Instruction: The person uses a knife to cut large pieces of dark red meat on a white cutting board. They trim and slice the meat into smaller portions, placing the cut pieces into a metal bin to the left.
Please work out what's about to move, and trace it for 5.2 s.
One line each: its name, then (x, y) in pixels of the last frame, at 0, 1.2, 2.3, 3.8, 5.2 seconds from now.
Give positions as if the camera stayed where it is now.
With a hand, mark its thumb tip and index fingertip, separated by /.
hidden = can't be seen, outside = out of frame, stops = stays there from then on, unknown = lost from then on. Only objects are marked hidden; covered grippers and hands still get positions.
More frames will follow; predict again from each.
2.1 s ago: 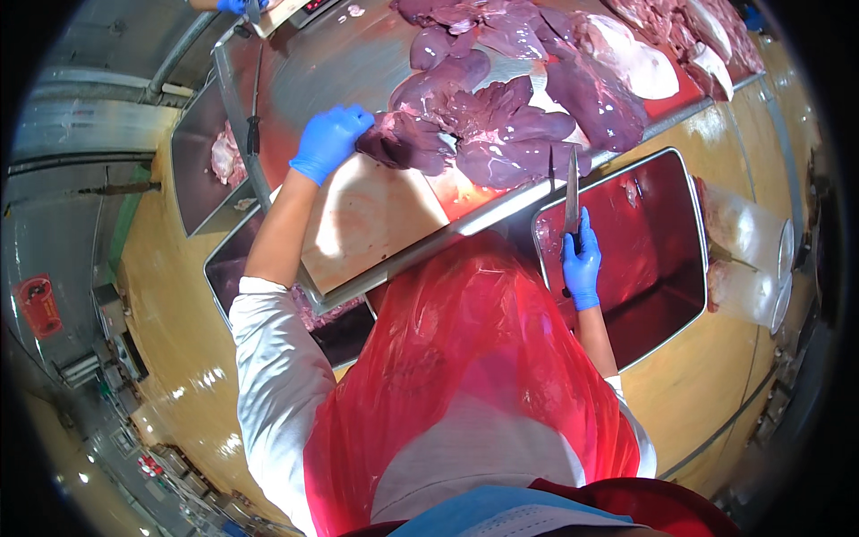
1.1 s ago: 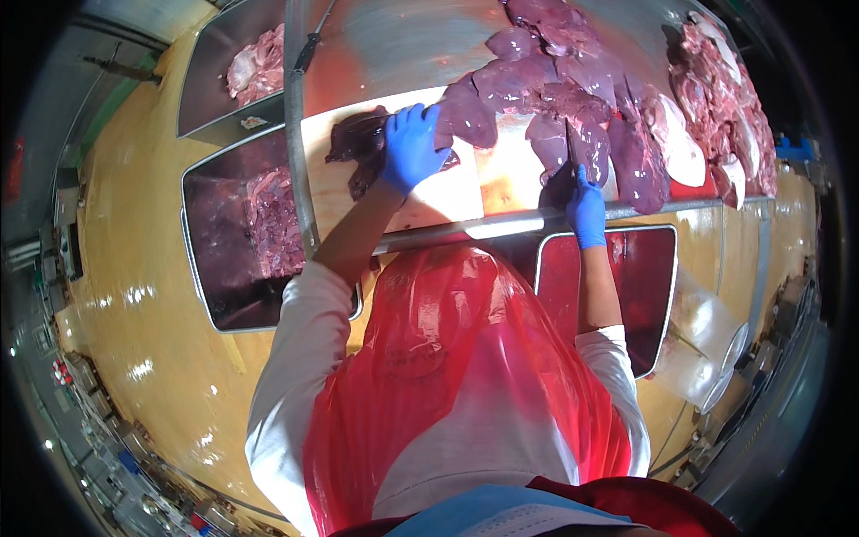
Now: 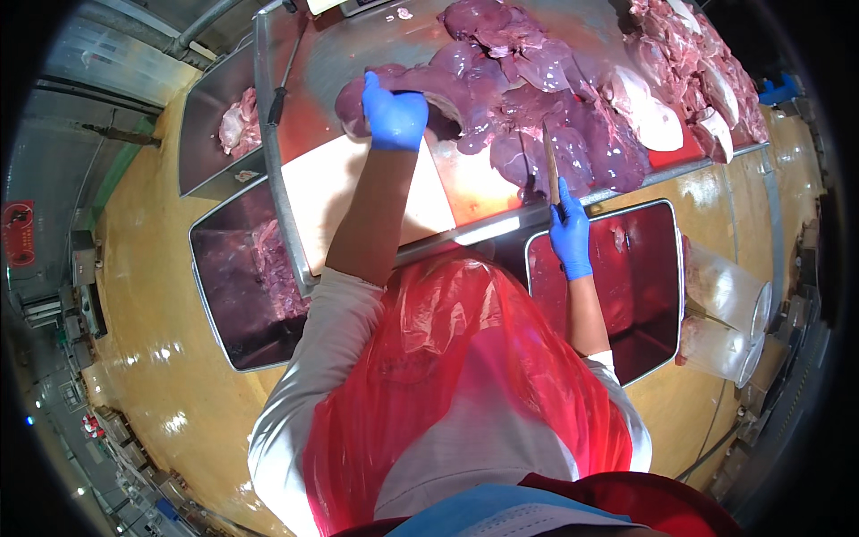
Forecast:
butcher knife with black handle: (552, 175) (555, 212) (513, 219) (438, 212) (345, 191)
large lobed dark red liver: (405, 98) (415, 118) (440, 175) (447, 170) (447, 170)
rounded liver lobe: hidden hidden hidden (380, 209) (358, 204)
left hand: (371, 72)/(393, 60) (414, 110)/(404, 86) (391, 224)/(396, 214) (335, 197)/(327, 195) (326, 200)/(318, 203)
right hand: (555, 212)/(563, 179) (552, 246)/(563, 216) (527, 256)/(527, 224) (473, 247)/(450, 213) (375, 207)/(374, 194)

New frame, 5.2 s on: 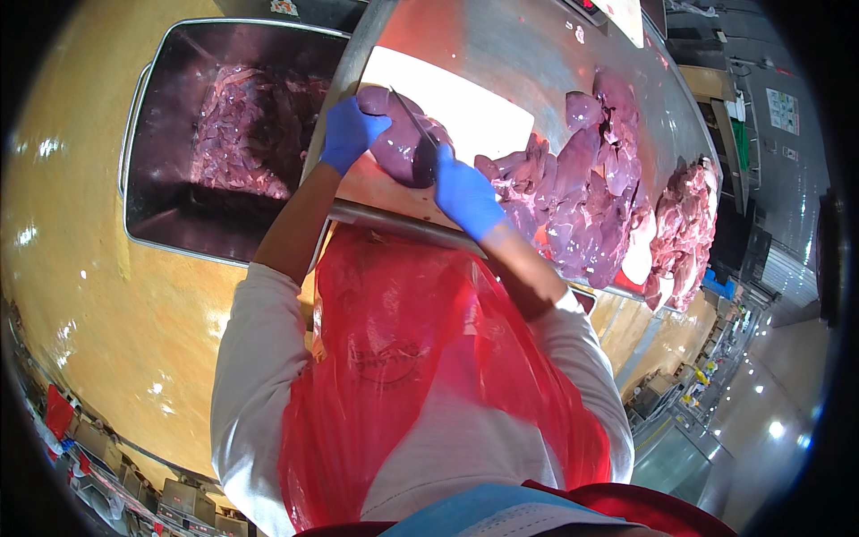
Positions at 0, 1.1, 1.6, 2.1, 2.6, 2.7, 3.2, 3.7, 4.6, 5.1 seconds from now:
butcher knife with black handle: (420, 128) (375, 107) (487, 251) (535, 262) (545, 277) (547, 278) (525, 240) (531, 254) (509, 192) (517, 228)
large lobed dark red liver: (521, 185) (521, 185) (521, 185) (521, 185) (510, 183) (507, 180) (514, 193) (524, 180) (537, 153) (537, 153)
rounded liver lobe: (403, 138) (389, 133) (426, 158) hidden hidden hidden hidden hidden hidden hidden
elongated liver piece: hidden hidden hidden hidden hidden hidden hidden hidden (654, 151) (480, 155)
left hand: (390, 116)/(370, 108) (376, 125)/(371, 118) (298, 112)/(284, 101) (372, 125)/(372, 121) (519, 223)/(528, 207) (508, 226)/(511, 213) (524, 216)/(526, 210) (575, 191)/(577, 183) (653, 179)/(655, 171) (476, 119)/(477, 110)
right hand: (442, 170)/(446, 155) (399, 146)/(404, 134) (501, 281)/(504, 270) (518, 289)/(524, 284) (525, 296)/(531, 291) (526, 297)/(532, 292) (531, 256)/(527, 252) (538, 226)/(527, 235) (508, 217)/(496, 220) (514, 256)/(514, 253)

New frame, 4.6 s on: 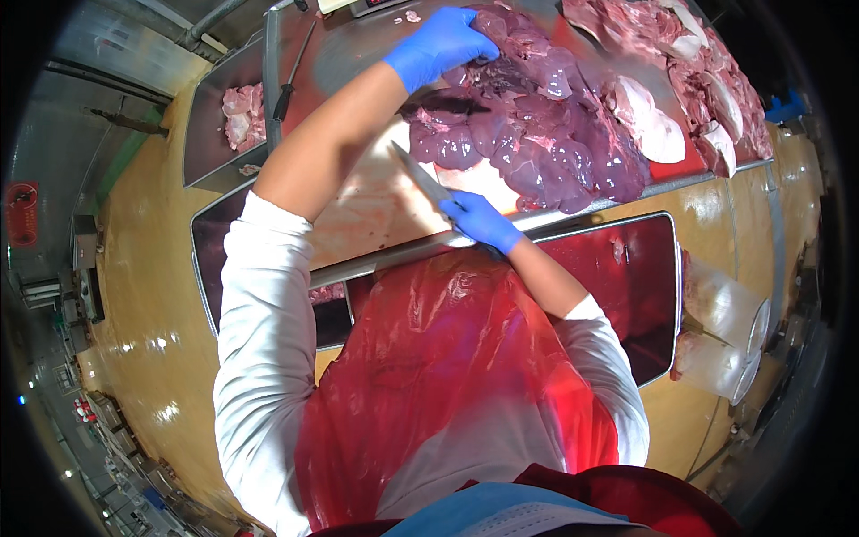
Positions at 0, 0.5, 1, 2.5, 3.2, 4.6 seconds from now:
butcher knife with black handle: (427, 184) (486, 204) (352, 166) (501, 216) (528, 211) (535, 215)
elongated liver piece: (489, 30) (387, 176) (357, 187) (374, 180) (348, 174) hidden
left hand: (485, 51)/(487, 43) (355, 158)/(352, 152) (326, 193)/(320, 193) (308, 208)/(299, 201) (340, 188)/(337, 179) (401, 151)/(378, 148)
right hand: (440, 203)/(442, 213) (500, 230)/(504, 228) (386, 197)/(366, 163) (518, 249)/(508, 215) (525, 250)/(537, 219) (530, 256)/(548, 226)

